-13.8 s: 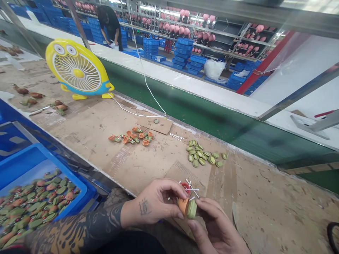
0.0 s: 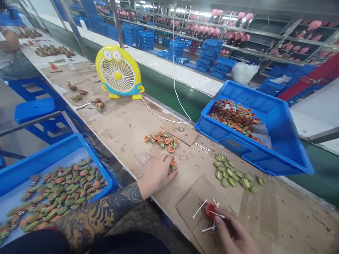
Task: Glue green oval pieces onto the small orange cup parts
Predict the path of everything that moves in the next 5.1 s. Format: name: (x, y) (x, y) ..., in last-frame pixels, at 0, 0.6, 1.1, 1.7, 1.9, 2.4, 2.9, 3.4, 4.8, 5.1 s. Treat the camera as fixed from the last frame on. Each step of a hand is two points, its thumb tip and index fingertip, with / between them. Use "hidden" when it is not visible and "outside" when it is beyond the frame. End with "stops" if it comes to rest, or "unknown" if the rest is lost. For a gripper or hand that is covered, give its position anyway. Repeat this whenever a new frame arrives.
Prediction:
orange cup-shaped figurine part: (173, 165) (184, 185) (198, 200) (203, 210) (202, 210) (200, 207) (196, 200) (201, 208) (197, 207) (196, 208)
white cotton swab: (216, 214) (228, 223) (241, 230) (222, 224) (223, 225) (234, 227) (227, 219) (220, 224) (220, 224) (219, 221)
left hand: (175, 171)/(175, 162) (188, 188)/(189, 175) (200, 208)/(204, 198) (203, 215)/(212, 209) (204, 217)/(211, 210) (202, 217)/(208, 204) (197, 209)/(200, 197) (203, 219)/(206, 206) (201, 221)/(203, 205) (201, 225)/(202, 206)
right hand: (213, 218)/(211, 211) (229, 225)/(222, 221) (242, 232)/(237, 228) (226, 229)/(221, 224) (227, 228)/(221, 224) (236, 228)/(231, 225) (231, 221)/(225, 220) (224, 227)/(219, 223) (224, 229)/(219, 225) (223, 225)/(217, 221)

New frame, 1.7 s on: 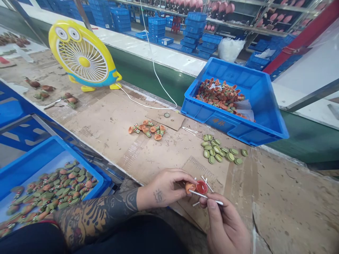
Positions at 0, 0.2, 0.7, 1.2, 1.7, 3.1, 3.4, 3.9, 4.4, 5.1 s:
orange cup-shaped figurine part: (190, 188) (189, 188) (187, 186) (183, 180) (188, 186) (184, 186) (184, 187) (182, 182) (184, 183) (185, 189)
white cotton swab: (207, 197) (208, 197) (217, 197) (212, 191) (205, 196) (204, 197) (204, 194) (212, 191) (218, 197) (205, 197)
left hand: (190, 192)/(198, 185) (190, 194)/(197, 186) (188, 194)/(194, 182) (184, 188)/(187, 177) (190, 196)/(193, 184) (188, 198)/(190, 183) (188, 201)/(190, 185) (188, 194)/(185, 180) (191, 192)/(187, 182) (192, 191)/(189, 191)
right hand: (210, 200)/(205, 197) (210, 199)/(206, 197) (218, 197)/(215, 195) (214, 193)/(211, 192) (208, 199)/(204, 196) (208, 201)/(204, 198) (207, 197)/(203, 195) (214, 192)/(210, 191) (221, 200)/(217, 198) (210, 200)/(206, 197)

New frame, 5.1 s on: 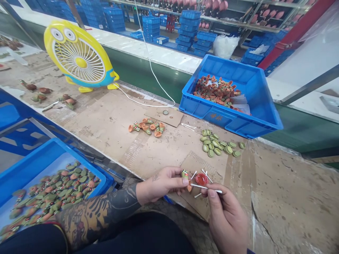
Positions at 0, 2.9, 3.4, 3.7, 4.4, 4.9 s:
orange cup-shaped figurine part: (186, 181) (154, 144) (150, 137) (150, 138) (151, 141) (150, 144)
white cotton swab: (206, 188) (191, 166) stops
left hand: (193, 182)/(190, 183) (161, 144)/(152, 139) (155, 137)/(152, 136) unknown

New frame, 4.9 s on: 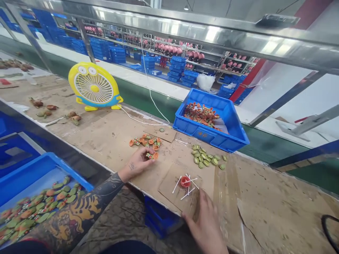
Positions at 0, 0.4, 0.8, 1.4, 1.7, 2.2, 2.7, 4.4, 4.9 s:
orange cup-shaped figurine part: (152, 156) (154, 158) (154, 157) (153, 157) (154, 157) (163, 167) (167, 182) (103, 171) hidden
green oval piece: hidden hidden hidden (209, 157) (214, 181) (206, 187) (173, 183) hidden hidden
left hand: (157, 159)/(155, 154) (156, 161)/(155, 155) (156, 160)/(155, 155) (155, 161)/(153, 157) (156, 161)/(154, 157) (164, 174)/(164, 165) (170, 195)/(169, 178) (103, 165)/(104, 167) unknown
right hand: (190, 210)/(200, 189) (186, 206)/(195, 185) (203, 164)/(204, 161) (208, 158)/(209, 156) (213, 181)/(212, 179) (201, 189)/(204, 182) (174, 190)/(174, 180) unknown

